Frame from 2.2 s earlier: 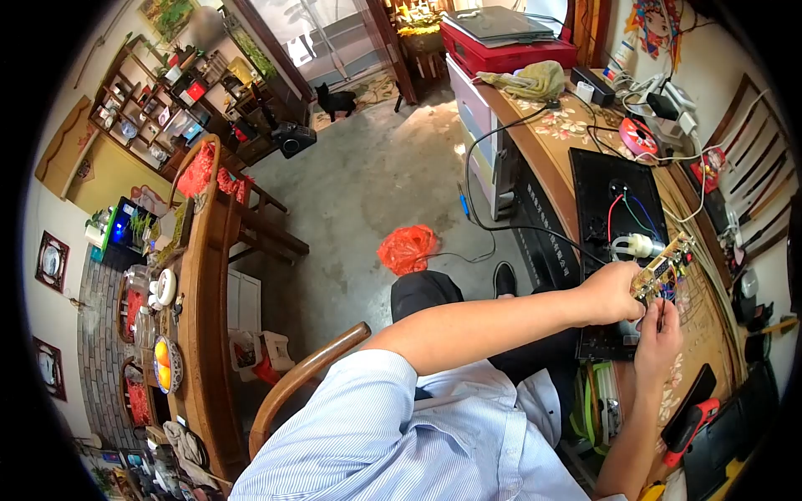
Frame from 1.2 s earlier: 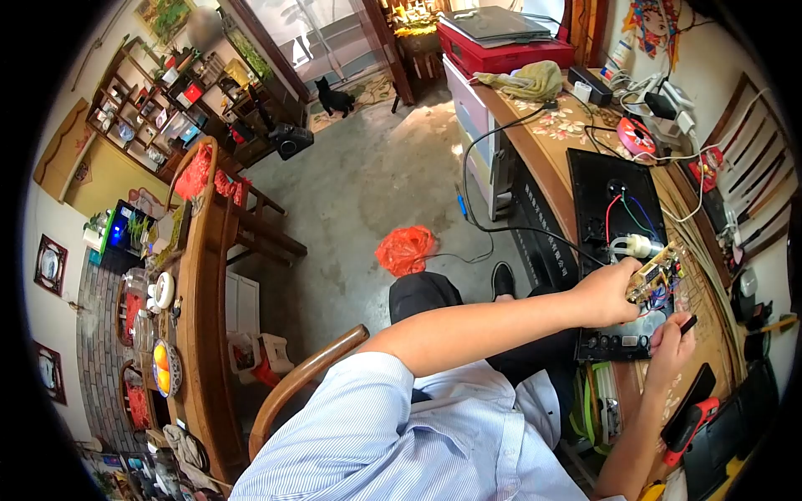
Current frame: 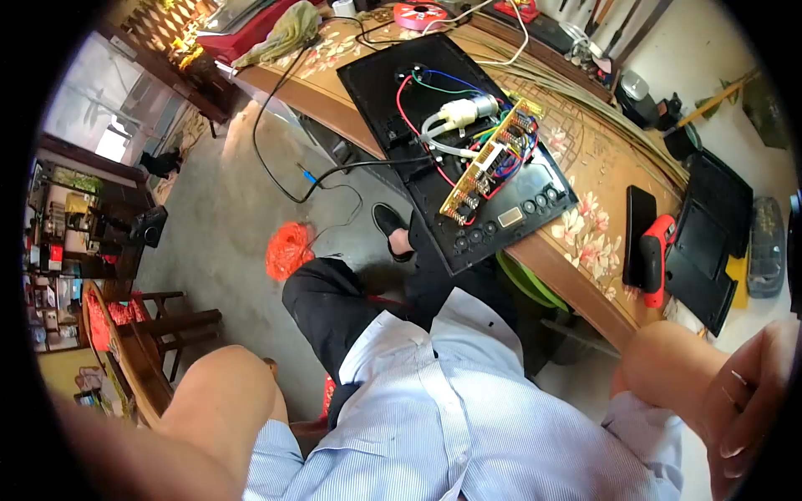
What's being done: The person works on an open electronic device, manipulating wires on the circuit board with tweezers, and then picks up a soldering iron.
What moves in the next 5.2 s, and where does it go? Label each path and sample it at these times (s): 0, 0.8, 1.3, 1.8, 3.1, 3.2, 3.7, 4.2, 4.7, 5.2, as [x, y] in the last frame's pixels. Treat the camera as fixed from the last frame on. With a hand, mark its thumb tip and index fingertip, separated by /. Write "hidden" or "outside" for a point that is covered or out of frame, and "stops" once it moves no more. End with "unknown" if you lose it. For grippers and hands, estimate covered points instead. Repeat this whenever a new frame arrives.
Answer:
green and yellow circuit board: [491, 159] [491, 159] [491, 159] [491, 159] [487, 143] [488, 148] [474, 114] stops
black tweezers: [736, 391] hidden hidden hidden [581, 213] [564, 219] [533, 185] [524, 183] [518, 184] [515, 184]

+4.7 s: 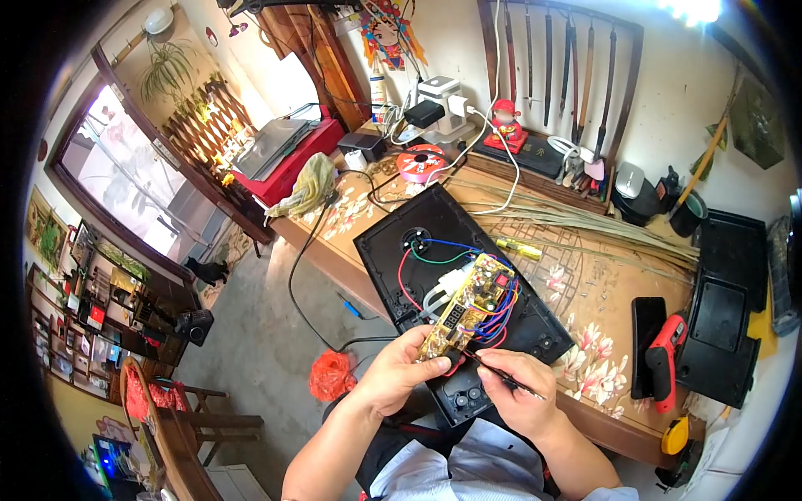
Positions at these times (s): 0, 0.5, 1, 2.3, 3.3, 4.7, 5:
green and yellow circuit board: [465, 309] [466, 309] [466, 303] [468, 302] [469, 305] [482, 314] [485, 316]
black tweezers: [503, 374] [501, 375] [497, 395] hidden [503, 383] [509, 386] [516, 396]
left hand: [449, 362]/[455, 334] [450, 362]/[454, 335] [447, 355]/[455, 330] [449, 356]/[456, 330] [450, 359]/[456, 331] [464, 364]/[464, 335] [471, 367]/[467, 338]

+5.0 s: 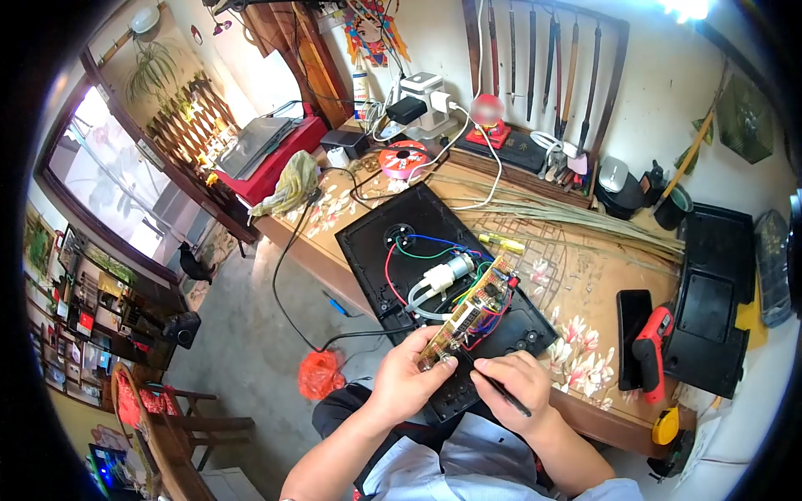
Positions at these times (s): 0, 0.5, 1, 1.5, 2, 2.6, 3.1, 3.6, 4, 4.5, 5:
green and yellow circuit board: [469, 311] [475, 316] [481, 322] [502, 332] [506, 338] [507, 339] [503, 339] [506, 341] stops
black tweezers: [503, 391] [483, 364] [487, 365] [520, 361] [523, 364] [523, 368] [540, 369] [520, 361] [524, 356] [524, 356] [527, 345]
left hand: [457, 363]/[451, 334] [456, 364]/[452, 331] [459, 366]/[456, 332] [458, 357]/[468, 345] [470, 360]/[472, 353] [472, 365]/[471, 358] [474, 366]/[470, 359] [475, 368]/[472, 361] [473, 367]/[471, 360] [479, 365]/[477, 358] [480, 362]/[478, 351]
right hand: [477, 377]/[481, 363] [495, 383]/[501, 368] [494, 378]/[497, 363] [524, 371]/[521, 357] [522, 374]/[519, 361] [522, 377]/[520, 362] [541, 381]/[551, 369] [499, 363]/[499, 362] [506, 362]/[504, 363] [507, 364]/[504, 359] [515, 358]/[508, 359]

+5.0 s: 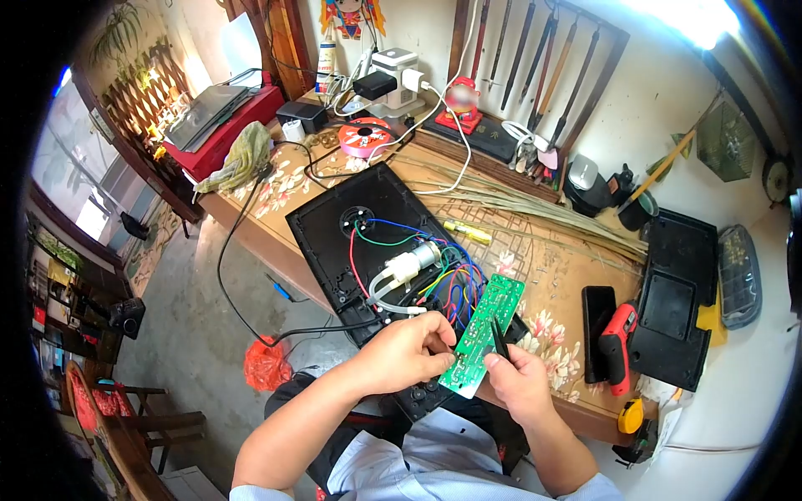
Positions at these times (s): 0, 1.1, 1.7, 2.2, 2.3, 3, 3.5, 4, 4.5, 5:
black tweezers: [500, 342] [501, 339] [496, 344] [496, 370] [492, 372] [482, 372] stops
left hand: [451, 360]/[447, 348] [454, 357]/[455, 358] [450, 358]/[453, 355] [452, 365]/[457, 359] [448, 370]/[456, 359] [450, 380]/[458, 357] stops
right hand: [487, 355]/[479, 356] [487, 356]/[481, 366] [483, 360]/[477, 372] [501, 386]/[507, 368] [500, 387]/[508, 372] [495, 388]/[502, 374] stops

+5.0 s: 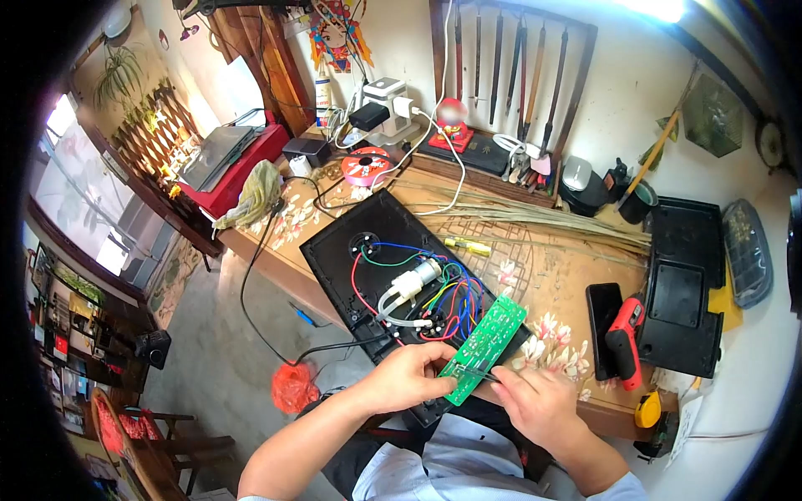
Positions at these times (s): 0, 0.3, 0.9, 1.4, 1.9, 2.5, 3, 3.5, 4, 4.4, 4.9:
green and yellow circuit board: [484, 348] [483, 348] [482, 350] [479, 351] [466, 334] [437, 300] [432, 292] [424, 290] [424, 292] [423, 293] [453, 301]
black tweezers: [484, 374] [484, 373] [541, 358] [560, 347] [563, 347] [453, 336] [438, 328] [438, 326] [438, 328] [462, 334] [466, 331]
left hand: [456, 384]/[463, 364] [455, 386]/[462, 366] [459, 376]/[459, 366] [454, 362]/[449, 363] [442, 359]/[434, 337] [386, 314]/[410, 321] [380, 312]/[408, 316] [371, 310]/[402, 314] [372, 305]/[405, 313] [370, 307]/[405, 311] [412, 335]/[434, 327]
right hand: [498, 390]/[500, 372] [499, 388]/[500, 368] [534, 370]/[539, 352] [563, 361]/[570, 349] [564, 361]/[568, 356] [471, 353]/[474, 337] [466, 350]/[460, 330] [453, 344]/[456, 326] [451, 342]/[456, 324] [455, 347]/[464, 328] [449, 340]/[445, 339]

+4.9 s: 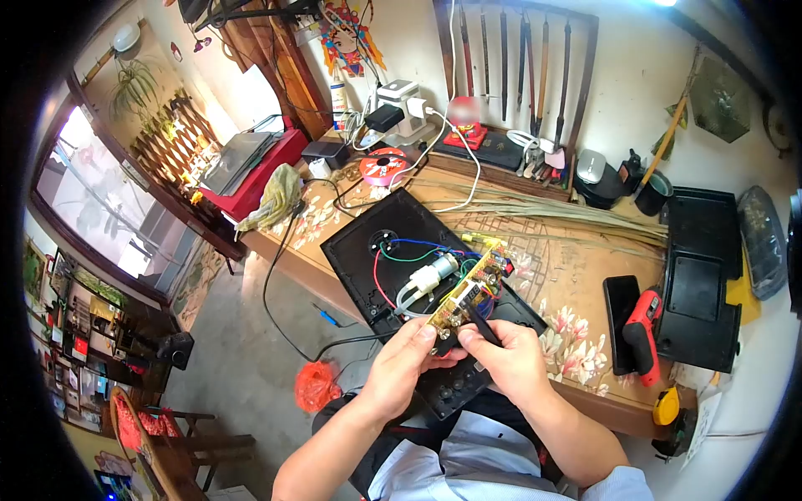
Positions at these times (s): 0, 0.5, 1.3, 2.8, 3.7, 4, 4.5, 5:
black tweezers: [481, 323] [482, 318] [485, 325] [483, 321] [497, 326] [517, 315] [476, 331] [474, 330]
left hand: [427, 326]/[450, 320] [437, 329]/[459, 321] [432, 325]/[454, 322] [435, 327]/[457, 322] [426, 324]/[455, 321] [411, 309]/[445, 312] [405, 300]/[438, 304] unknown
right hand: [464, 332]/[460, 331] [470, 327]/[469, 334] [470, 327]/[468, 336] [473, 327]/[474, 330] [480, 328]/[483, 329] [502, 329]/[501, 330] [491, 345]/[494, 340] [488, 339]/[489, 338]

